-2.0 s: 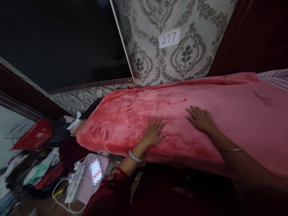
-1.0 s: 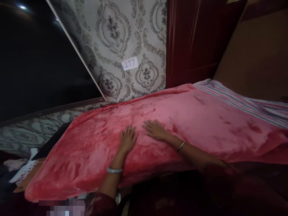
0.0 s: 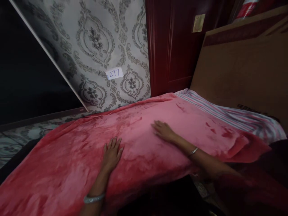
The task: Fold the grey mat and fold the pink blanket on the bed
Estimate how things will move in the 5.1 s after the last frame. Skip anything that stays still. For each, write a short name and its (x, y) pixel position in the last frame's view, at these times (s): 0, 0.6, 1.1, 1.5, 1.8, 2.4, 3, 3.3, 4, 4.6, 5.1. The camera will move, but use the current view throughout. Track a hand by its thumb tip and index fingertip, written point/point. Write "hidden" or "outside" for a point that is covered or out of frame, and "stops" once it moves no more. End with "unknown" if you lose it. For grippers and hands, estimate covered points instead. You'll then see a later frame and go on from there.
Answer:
left hand: (121, 148)/(120, 139) (120, 147)/(120, 139) (119, 147)/(120, 139) (118, 148)/(118, 139) (116, 148)/(117, 140) (122, 148)/(121, 140) (135, 150)/(134, 139) (96, 143)/(93, 138) (96, 142)/(96, 139) (110, 137)/(109, 132) (122, 148)/(127, 145)
right hand: (154, 132)/(151, 125) (181, 115)/(179, 111) (171, 118)/(171, 113) (168, 116)/(167, 112) (190, 108)/(190, 106) (173, 117)/(172, 113) (141, 139)/(138, 133) (142, 139)/(138, 133) (140, 138)/(137, 133) (140, 139)/(137, 132) (140, 140)/(136, 135)

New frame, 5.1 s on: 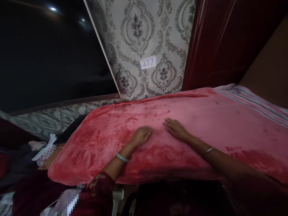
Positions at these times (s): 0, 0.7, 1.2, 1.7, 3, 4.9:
left hand: (149, 133)/(153, 131) (142, 123)/(142, 118) (104, 126)/(99, 125) (100, 134)/(94, 133) (150, 132)/(151, 124) unknown
right hand: (166, 130)/(161, 125) (174, 116)/(172, 112) (223, 116)/(226, 112) (246, 127)/(244, 122) (166, 130)/(162, 123) (284, 138)/outside

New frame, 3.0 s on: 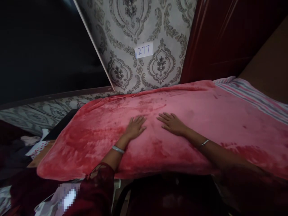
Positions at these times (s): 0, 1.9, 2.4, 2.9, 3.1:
right hand: (161, 125)/(157, 118) (277, 132)/(284, 132) outside outside outside

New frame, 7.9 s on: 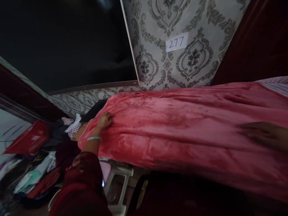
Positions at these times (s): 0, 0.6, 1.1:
left hand: (111, 120)/(114, 117) (129, 122)/(132, 122) (123, 113)/(126, 113)
right hand: (241, 128)/(240, 126) (231, 135)/(225, 135) (240, 122)/(235, 123)

